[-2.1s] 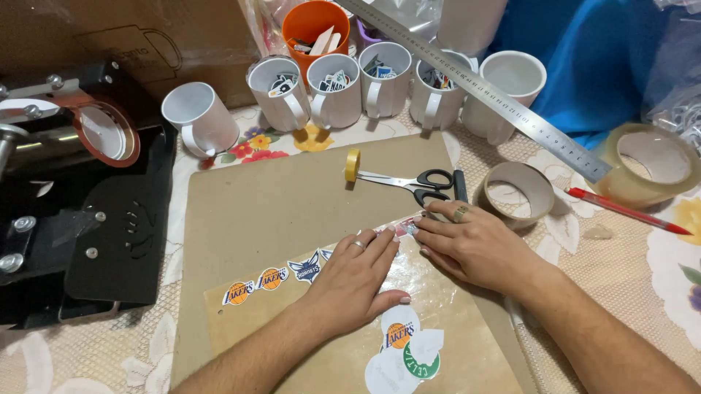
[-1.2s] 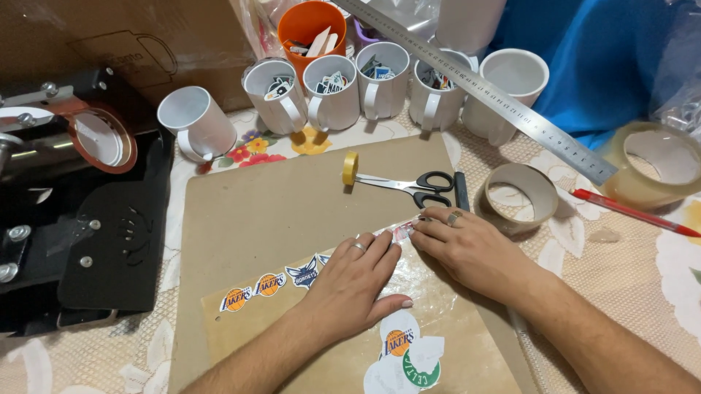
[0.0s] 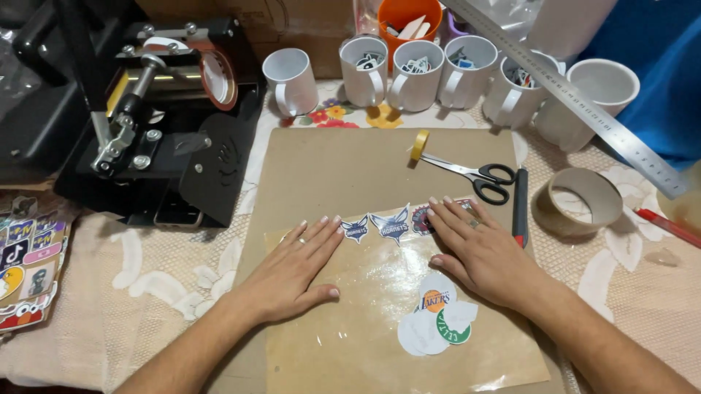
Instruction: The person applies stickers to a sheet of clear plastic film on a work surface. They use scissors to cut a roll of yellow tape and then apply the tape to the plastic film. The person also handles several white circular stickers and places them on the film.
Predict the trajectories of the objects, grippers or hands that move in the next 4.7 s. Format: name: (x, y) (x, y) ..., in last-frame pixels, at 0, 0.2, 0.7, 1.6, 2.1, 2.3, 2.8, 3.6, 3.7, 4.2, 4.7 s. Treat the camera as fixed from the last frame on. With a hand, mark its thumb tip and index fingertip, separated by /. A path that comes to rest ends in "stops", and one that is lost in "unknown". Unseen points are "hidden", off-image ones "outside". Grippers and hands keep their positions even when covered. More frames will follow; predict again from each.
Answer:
small yellow tape roll: (418, 146) (418, 146) (418, 146) (427, 149) (448, 152) (443, 138) (429, 120) (330, 122) (338, 125) (313, 168) (348, 165)
black-handled scissors: (472, 174) (472, 174) (472, 174) (472, 174) (437, 202) (427, 188) (395, 183) (396, 182) (400, 180) (420, 211) (460, 157)
left hand: (342, 295)/(343, 236) (342, 293)/(344, 233) (404, 282)/(411, 219) (383, 250)/(385, 181) (422, 196)/(415, 130) (432, 176)/(429, 145) (408, 171)/(410, 158) (320, 106)/(354, 163) (320, 121)/(306, 159) (309, 182)/(342, 147) (360, 193)/(358, 157)
right hand: (432, 257)/(426, 216) (434, 259)/(430, 218) (415, 257)/(415, 219) (419, 146)/(425, 158) (462, 142)/(447, 147) (462, 126)/(437, 136) (464, 124)/(412, 129) (381, 193)/(369, 182) (387, 189)/(370, 178) (406, 228)/(402, 250) (473, 148)/(456, 136)

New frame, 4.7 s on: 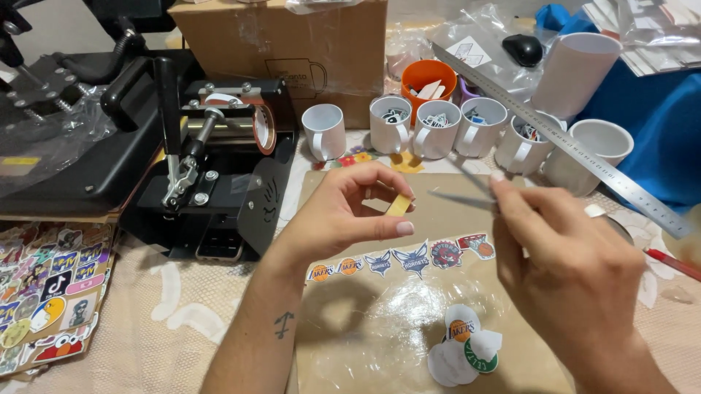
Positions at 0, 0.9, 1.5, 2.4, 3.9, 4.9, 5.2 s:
small yellow tape roll: (399, 207) (419, 215) (413, 217) (361, 202) hidden (388, 219) (387, 216)
black-handled scissors: (493, 201) (449, 236) (441, 236) (476, 195) (479, 259) (456, 223) (469, 204)
left hand: (409, 231)/(406, 200) (413, 193)/(423, 185) (410, 185)/(413, 187) (364, 159)/(367, 165) (382, 190)/(400, 193) (380, 179)/(380, 128) (382, 207)/(389, 197)
right hand: (507, 194)/(493, 184) (415, 240)/(422, 227) (397, 249)/(417, 236) (479, 177)/(450, 170) (478, 323)/(470, 283) (425, 266)/(437, 231) (467, 240)/(468, 210)

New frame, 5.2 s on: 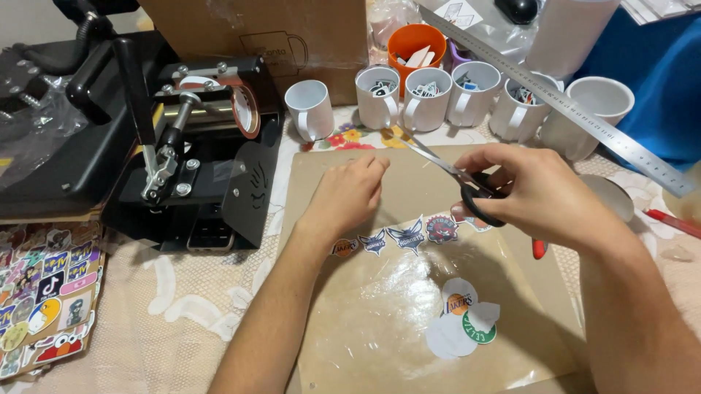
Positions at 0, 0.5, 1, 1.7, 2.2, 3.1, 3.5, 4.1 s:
black-handled scissors: (458, 175) (466, 175) (469, 185) stops
small piece of clear tape: hidden hidden (434, 200) (447, 212) (474, 211) (464, 243) (467, 242) (470, 254)
left hand: (372, 185)/(378, 174) (392, 166)/(401, 163) (430, 204)/(433, 197) (437, 223)/(443, 215) (403, 187)/(402, 169) (448, 243)/(466, 247) (455, 249)/(461, 246) (451, 264)/(463, 258)
right hand: (458, 214)/(458, 181) (485, 193)/(473, 176) (460, 188)/(474, 173) (459, 210)/(465, 208) (472, 215)/(482, 219) (468, 241)/(468, 248) (473, 240)/(471, 250) (473, 253)/(473, 263)

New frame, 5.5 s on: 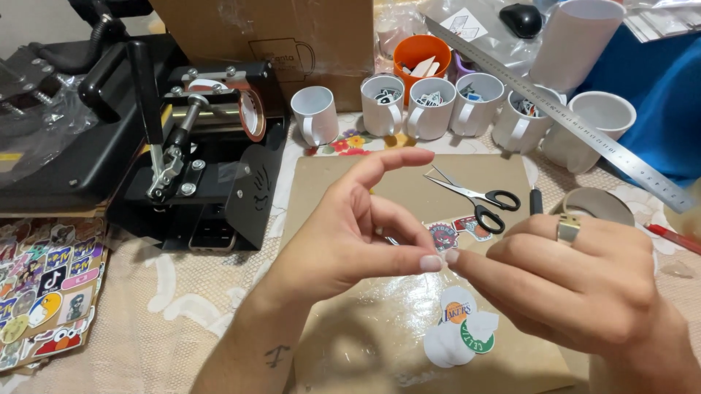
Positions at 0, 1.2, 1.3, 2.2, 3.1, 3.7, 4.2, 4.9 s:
Lakers logo sticker: (456, 313) (454, 316) (454, 314) (431, 314) (453, 344) (448, 347) (456, 356) (452, 351)
round green Celtics sticker: (478, 336) (478, 336) (478, 336) (463, 313) (466, 303) stops
left hand: (437, 266)/(435, 161) (447, 327)/(448, 307) (450, 327)/(451, 300) (439, 321)/(436, 303) (454, 368)/(449, 366) (456, 381)/(455, 366) stops
right hand: (477, 261)/(460, 257) (487, 271)/(476, 258) (485, 271)/(475, 258) (467, 322)/(453, 274) outside/(485, 356) (459, 389)/(475, 361) (462, 381)/(483, 352) (466, 366)/(484, 335)

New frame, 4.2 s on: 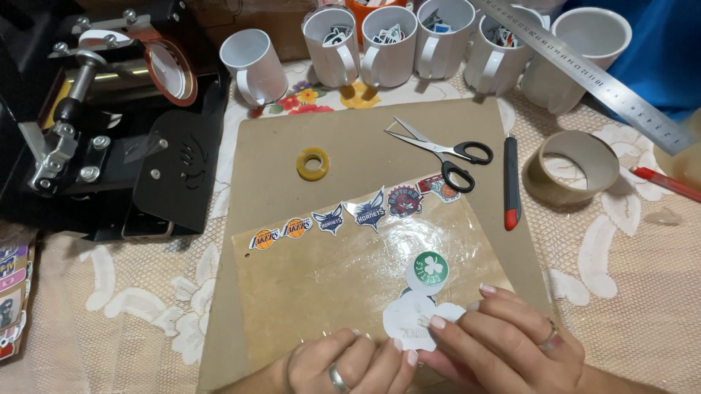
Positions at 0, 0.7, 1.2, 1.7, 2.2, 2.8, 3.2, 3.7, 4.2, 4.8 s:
Lakers logo sticker: (414, 326) (410, 321) (409, 324) (407, 320) (394, 321) (289, 262) (266, 264) (258, 262) stops
left hand: (410, 356)/(406, 346) (410, 352)/(410, 345) (390, 344)/(393, 333) (395, 343)/(394, 335) (390, 338)/(390, 333) (269, 323)/(223, 252) (274, 319)/(236, 240) (274, 319)/(252, 255) (274, 318)/(264, 262) (268, 316)/(266, 265)
right hand: (417, 353)/(438, 324) (423, 337)/(439, 306) (447, 363)/(424, 335) (441, 345)/(425, 328) (452, 341)/(431, 323) (306, 257)/(308, 235) (277, 254)/(282, 230) (273, 253)/(278, 229) (274, 256)/(279, 234) (296, 240)/(304, 220)

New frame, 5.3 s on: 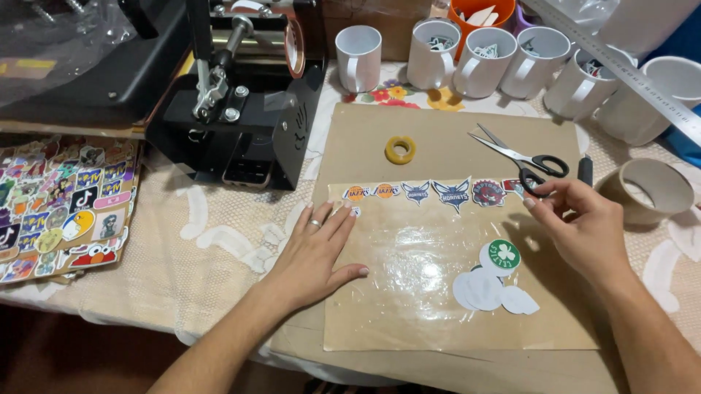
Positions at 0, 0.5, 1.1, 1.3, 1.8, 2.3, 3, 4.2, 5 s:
small yellow tape roll: (400, 150) (400, 150) (400, 150) (400, 150) (400, 148) (496, 153) (516, 162) (538, 164) (531, 169)
left hand: (368, 270)/(353, 215) (363, 256)/(352, 216) (362, 256)/(353, 221) (364, 253)/(357, 233) (408, 169)/(391, 141) (490, 187)/(499, 119) (519, 223)/(493, 123) (513, 174)/(511, 146) (520, 182)/(515, 127)
right hand: (529, 202)/(535, 193) (530, 202)/(532, 200) (561, 191)/(565, 178) (600, 183)/(602, 172) (533, 202)/(531, 188) (492, 220)/(491, 159) (529, 226)/(524, 172) (539, 191)/(530, 162) (518, 195)/(523, 170)

